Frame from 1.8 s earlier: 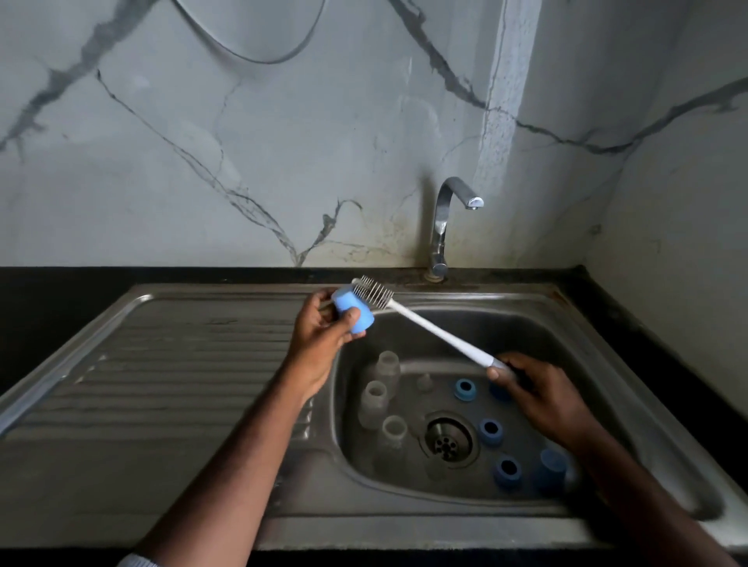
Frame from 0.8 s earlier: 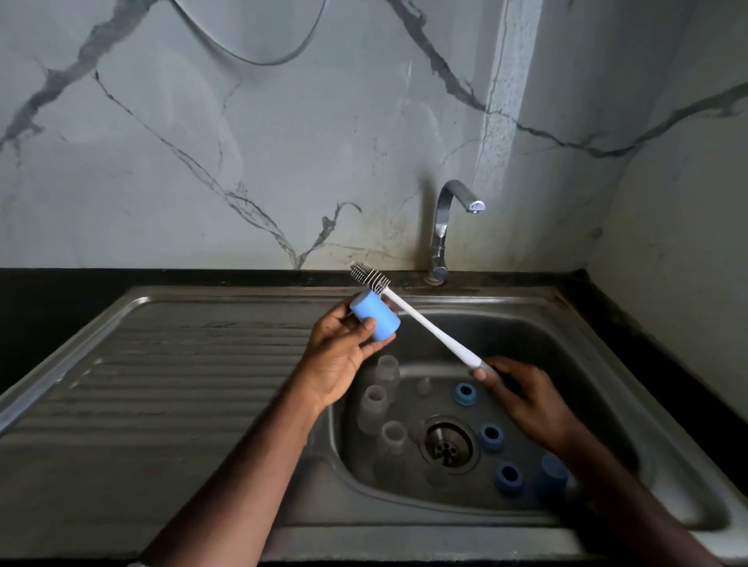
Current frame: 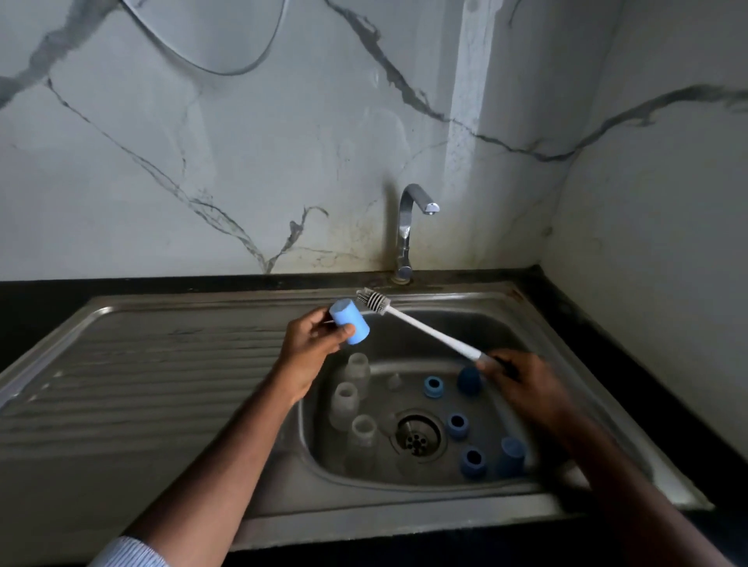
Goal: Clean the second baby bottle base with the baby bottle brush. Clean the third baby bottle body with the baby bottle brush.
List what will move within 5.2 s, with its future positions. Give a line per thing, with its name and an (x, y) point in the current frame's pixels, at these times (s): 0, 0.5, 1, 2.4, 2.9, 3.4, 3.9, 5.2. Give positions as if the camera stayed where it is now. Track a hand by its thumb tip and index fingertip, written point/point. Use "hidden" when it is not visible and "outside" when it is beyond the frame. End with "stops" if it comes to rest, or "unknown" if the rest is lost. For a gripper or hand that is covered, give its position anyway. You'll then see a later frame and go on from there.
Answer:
white and grey bottle brush: (437, 336) (520, 343) (511, 346) (418, 352) (417, 337) (401, 354) (400, 355) (401, 338)
light blue bottle cap: (349, 321) (481, 377) (498, 402) hidden hidden hidden hidden hidden
clear baby bottle body: (361, 443) hidden hidden (366, 429) (321, 341) (295, 335) (323, 341) (324, 318)
left hand: (360, 335)/(346, 315) (470, 393)/(474, 366) (486, 413)/(490, 393) (366, 442)/(374, 413) (329, 329)/(314, 311) (316, 348)/(305, 314) (346, 350)/(328, 311) (315, 319)/(308, 298)
right hand: (478, 359)/(477, 368) (558, 370)/(562, 362) (545, 370)/(556, 363) (454, 372)/(462, 363) (457, 366)/(463, 357) (453, 384)/(453, 360) (455, 370)/(449, 349) (446, 362)/(451, 351)

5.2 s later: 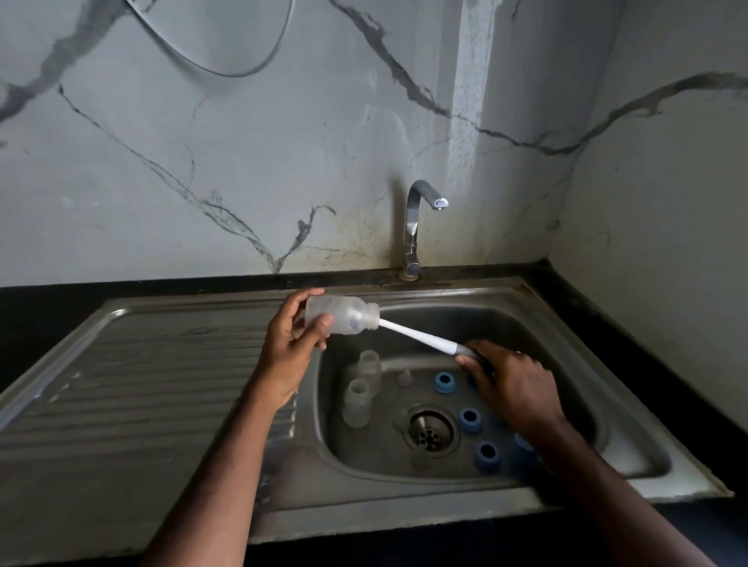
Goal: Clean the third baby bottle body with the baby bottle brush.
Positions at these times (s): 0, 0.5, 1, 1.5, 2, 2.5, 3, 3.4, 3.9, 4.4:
clear baby bottle body: (341, 314) (342, 327) (324, 326) (310, 308) (307, 307) (307, 312) (311, 315) (318, 336) (321, 334) (330, 337)
left hand: (332, 316)/(324, 295) (321, 307)/(330, 314) (308, 308)/(310, 303) (296, 303)/(292, 293) (300, 324)/(288, 293) (300, 324)/(286, 295) (303, 329)/(293, 298) (313, 317)/(305, 321) (312, 316)/(309, 321) (303, 306)/(315, 335)
right hand: (462, 356)/(466, 346) (468, 354)/(472, 338) (478, 352)/(485, 334) (468, 353)/(472, 337) (466, 350)/(469, 340) (468, 345)/(470, 345) (477, 344)/(476, 357) (473, 346)/(477, 331) (478, 345)/(487, 328) (472, 342)/(474, 329)

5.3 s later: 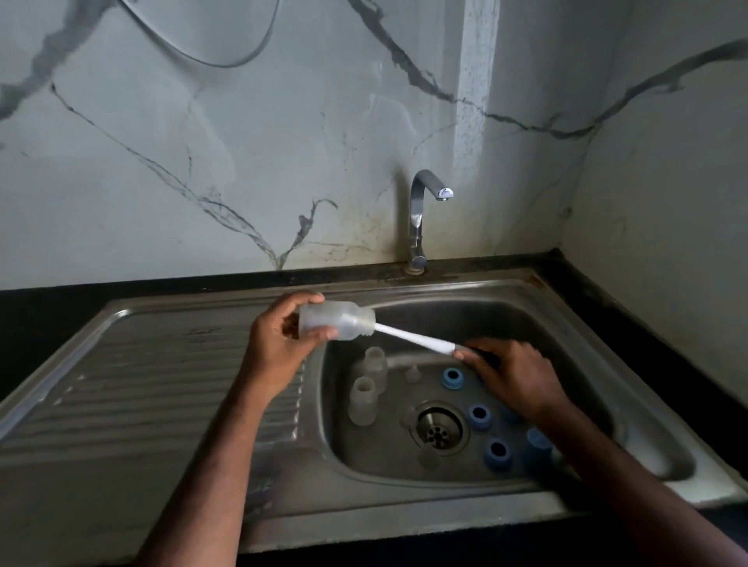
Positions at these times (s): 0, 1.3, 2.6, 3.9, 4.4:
white and grey bottle brush: (411, 337) (424, 345) (431, 342) (400, 321) (415, 329)
clear baby bottle body: (335, 320) (344, 350) (335, 341) (319, 313) (282, 299)
left hand: (339, 333)/(323, 302) (338, 377)/(348, 328) (336, 371)/(342, 321) (343, 321)/(332, 311) (301, 304)/(299, 297)
right hand: (457, 352)/(457, 345) (481, 351)/(483, 330) (489, 354)/(494, 331) (453, 357)/(445, 338) (467, 362)/(463, 340)

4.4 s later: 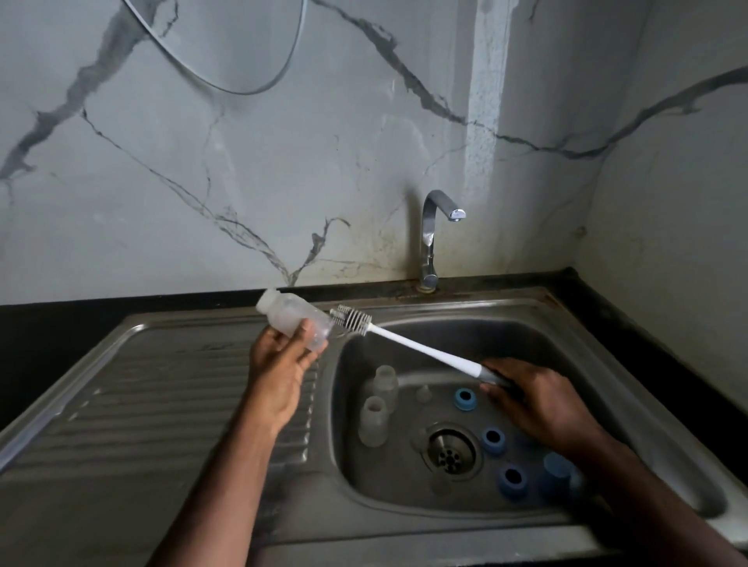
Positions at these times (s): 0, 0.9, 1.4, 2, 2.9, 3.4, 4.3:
white and grey bottle brush: (427, 350) (408, 354) (425, 339) (412, 341) (405, 331) (413, 347) (409, 335)
clear baby bottle body: (294, 318) (308, 336) (319, 337) (335, 342) (345, 329) (310, 320) (355, 330)
left hand: (313, 323)/(311, 315) (324, 323)/(318, 317) (321, 324)/(337, 325) (358, 354)/(338, 335) (353, 331)/(348, 322) (326, 321)/(320, 313) (346, 326)/(353, 320)
right hand: (481, 385)/(476, 362) (461, 389)/(458, 371) (481, 373)/(478, 351) (471, 370)/(468, 347) (458, 372)/(454, 363) (467, 381)/(461, 371) (455, 379)/(458, 386)

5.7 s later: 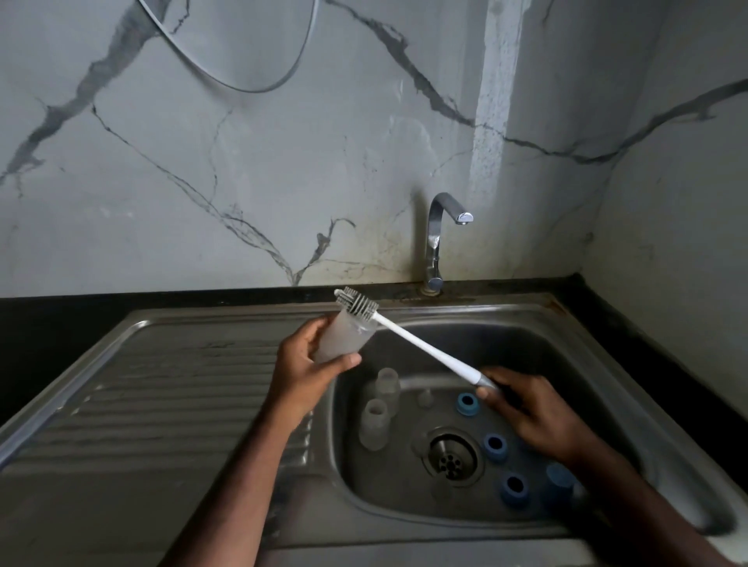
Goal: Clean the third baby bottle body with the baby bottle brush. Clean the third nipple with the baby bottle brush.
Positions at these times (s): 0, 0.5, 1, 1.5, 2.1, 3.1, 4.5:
white and grey bottle brush: (425, 347) (424, 338) (433, 339) (440, 344) (433, 337) (464, 348) (475, 352)
clear baby bottle body: (345, 336) (350, 335) (344, 336) (333, 329) (340, 328) (389, 420) (411, 478)
left hand: (358, 360)/(339, 320) (364, 358)/(345, 317) (359, 358)/(344, 314) (348, 349)/(331, 312) (354, 342)/(342, 315) (395, 439)/(397, 395) (455, 475)/(455, 462)
right hand: (480, 386)/(472, 384) (480, 379)/(473, 379) (489, 376)/(481, 379) (494, 377)/(488, 383) (483, 381)/(480, 385) (509, 383)/(512, 387) (519, 382)/(517, 384)

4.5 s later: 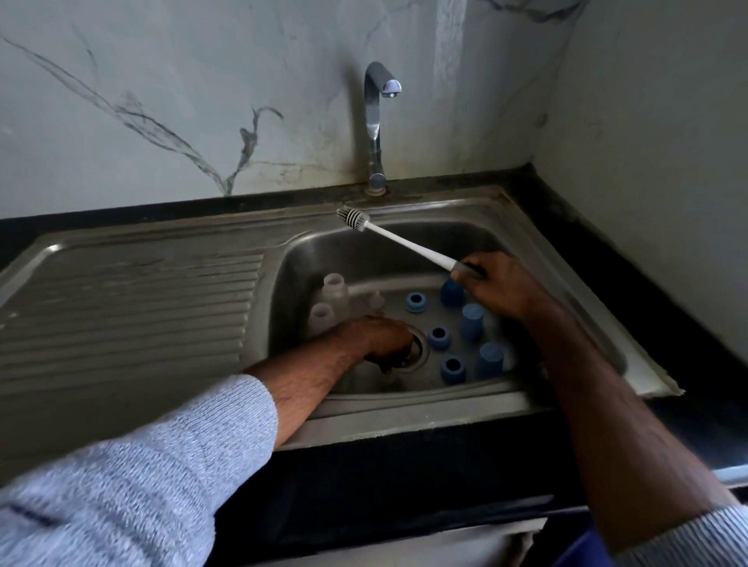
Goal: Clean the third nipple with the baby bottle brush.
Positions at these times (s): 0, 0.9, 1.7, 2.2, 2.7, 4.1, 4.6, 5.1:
white and grey bottle brush: (411, 246) (375, 256) (357, 241) (348, 235) (345, 232) (334, 236) (342, 240) (332, 237)
clear bottle nipple: (392, 374) (272, 243) (255, 235) (243, 232) (239, 230) (248, 209) (231, 207) (241, 213)
left hand: (397, 362)/(398, 352) (268, 253)/(272, 242) (248, 235)/(259, 243) (237, 239)/(250, 241) (247, 244)/(256, 241) (255, 225)/(253, 211) (237, 218)/(246, 213) (250, 221)/(261, 218)
right hand: (453, 270)/(453, 273) (433, 275)/(432, 252) (422, 249)/(418, 226) (418, 249)/(412, 221) (420, 245)/(406, 214) (380, 273)/(380, 274) (389, 273)/(389, 275) (382, 267)/(386, 273)

